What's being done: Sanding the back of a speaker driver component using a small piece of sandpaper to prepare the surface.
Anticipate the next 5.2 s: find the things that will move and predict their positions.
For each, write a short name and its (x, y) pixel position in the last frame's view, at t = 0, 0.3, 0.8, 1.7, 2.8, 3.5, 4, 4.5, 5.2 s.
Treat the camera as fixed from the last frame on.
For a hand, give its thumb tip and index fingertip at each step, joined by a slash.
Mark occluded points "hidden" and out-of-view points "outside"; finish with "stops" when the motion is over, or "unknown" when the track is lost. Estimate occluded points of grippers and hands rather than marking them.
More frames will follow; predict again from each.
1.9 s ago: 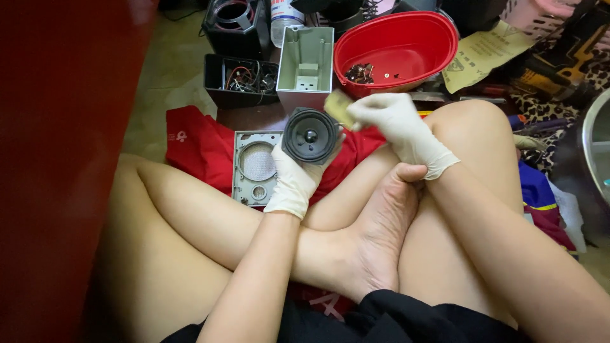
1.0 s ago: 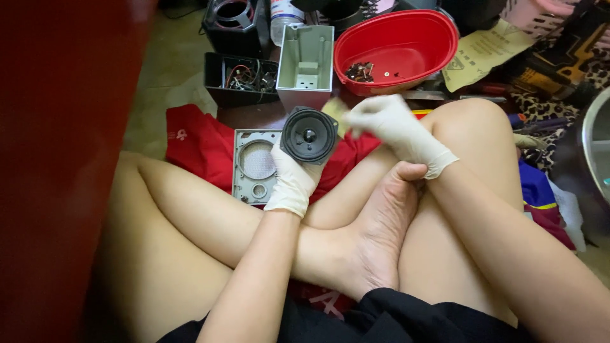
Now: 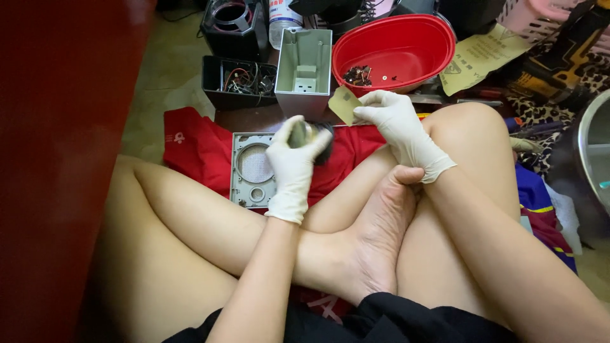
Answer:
black speaker driver: (311, 140) (335, 153) (340, 147) (341, 147) (326, 147) (344, 133) (338, 142) (343, 142) (341, 136)
small yellowish sandpaper piece: (344, 105) (347, 106) (346, 115) (342, 115) (346, 115) (357, 95) (343, 112) (343, 117) (353, 111)
left hand: (334, 137)/(304, 118) (341, 169)/(349, 140) (346, 154)/(353, 140) (353, 151)/(357, 142) (352, 142)/(317, 121) (342, 145)/(334, 114) (345, 160)/(327, 127) (344, 162)/(332, 123) (346, 157)/(328, 118)
right hand: (349, 113)/(354, 103) (355, 104)/(357, 95) (356, 110)/(353, 93) (351, 120)/(342, 102) (351, 107)/(353, 108) (368, 102)/(371, 65) (353, 104)/(358, 96) (353, 107)/(352, 99) (365, 98)/(364, 96)

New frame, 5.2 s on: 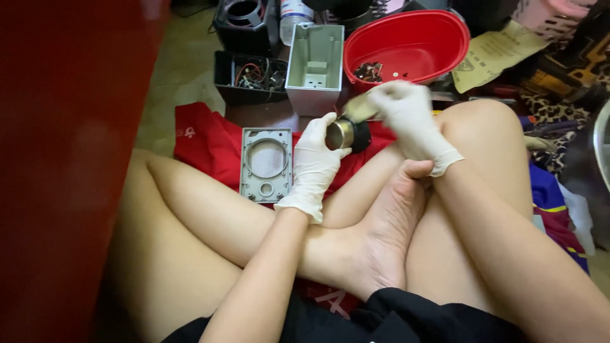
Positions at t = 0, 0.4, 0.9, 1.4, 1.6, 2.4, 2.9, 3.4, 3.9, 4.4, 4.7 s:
small yellowish sandpaper piece: (360, 108) (367, 98) (368, 96) (373, 95) (363, 103) (368, 100) (359, 114) (361, 115) (364, 107) (366, 102) (370, 96)
right hand: (373, 95)/(371, 93) (381, 87)/(380, 84) (382, 85)/(381, 82) (386, 84)/(386, 81) (377, 89)/(372, 84) (381, 88)/(379, 81) (366, 100)/(360, 90) (368, 101)/(366, 86) (378, 94)/(375, 82) (380, 87)/(375, 80) (384, 85)/(381, 78)

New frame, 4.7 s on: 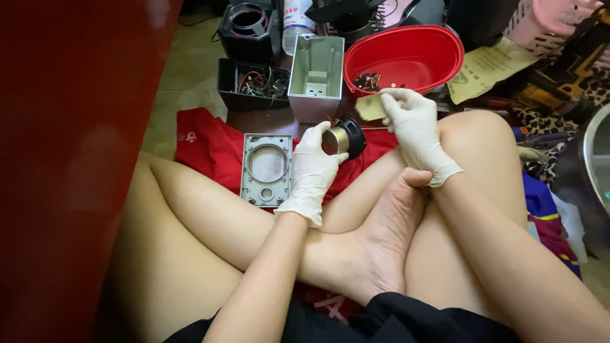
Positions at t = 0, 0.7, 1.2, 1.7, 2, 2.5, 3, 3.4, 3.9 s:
black speaker driver: (344, 139) (345, 153) (338, 153) (343, 150) (341, 144) (343, 147) (338, 153) (336, 154) (342, 152)
small yellowish sandpaper piece: (371, 107) (358, 125) (361, 118) (361, 113) (368, 108) (362, 122) (360, 135) (358, 123) (360, 125)
left hand: (349, 158)/(330, 124) (336, 159)/(349, 134) (357, 161)/(327, 147) (354, 161)/(329, 143) (352, 150)/(327, 130) (352, 163)/(328, 142) (347, 167)/(328, 146) (345, 168)/(326, 148) (352, 176)/(327, 150)
right hand: (385, 96)/(382, 89) (367, 111)/(367, 110) (372, 113)/(372, 106) (375, 107)/(371, 98) (378, 104)/(382, 96) (374, 112)/(371, 103) (366, 126)/(362, 116) (368, 118)/(368, 106) (366, 119)/(366, 109)

